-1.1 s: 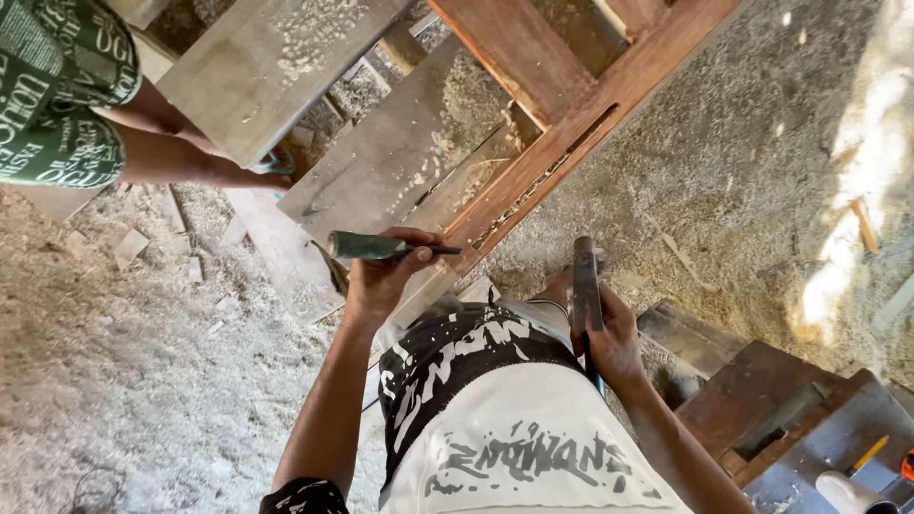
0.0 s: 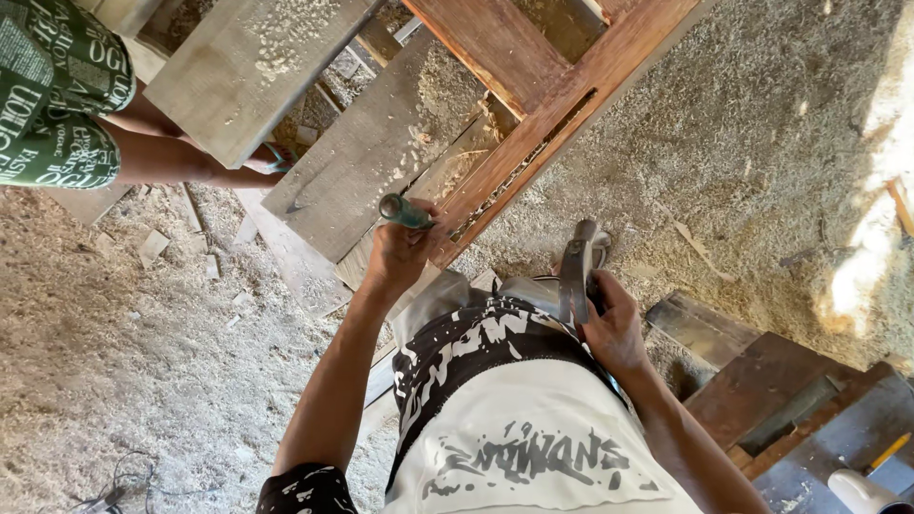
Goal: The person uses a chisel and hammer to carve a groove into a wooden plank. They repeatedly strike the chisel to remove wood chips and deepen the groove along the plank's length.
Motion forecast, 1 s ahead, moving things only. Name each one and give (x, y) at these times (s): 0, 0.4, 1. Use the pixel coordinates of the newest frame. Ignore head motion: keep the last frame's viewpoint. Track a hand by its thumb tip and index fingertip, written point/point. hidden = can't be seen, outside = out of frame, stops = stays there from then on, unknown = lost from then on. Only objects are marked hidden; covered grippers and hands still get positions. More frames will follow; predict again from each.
claw hammer: (580, 278) (584, 256) (554, 151)
left hand: (439, 228)/(437, 215) (450, 220)/(449, 218) (457, 229)/(458, 223)
right hand: (574, 292)/(576, 288) (587, 277)/(589, 265) (566, 179)/(573, 160)

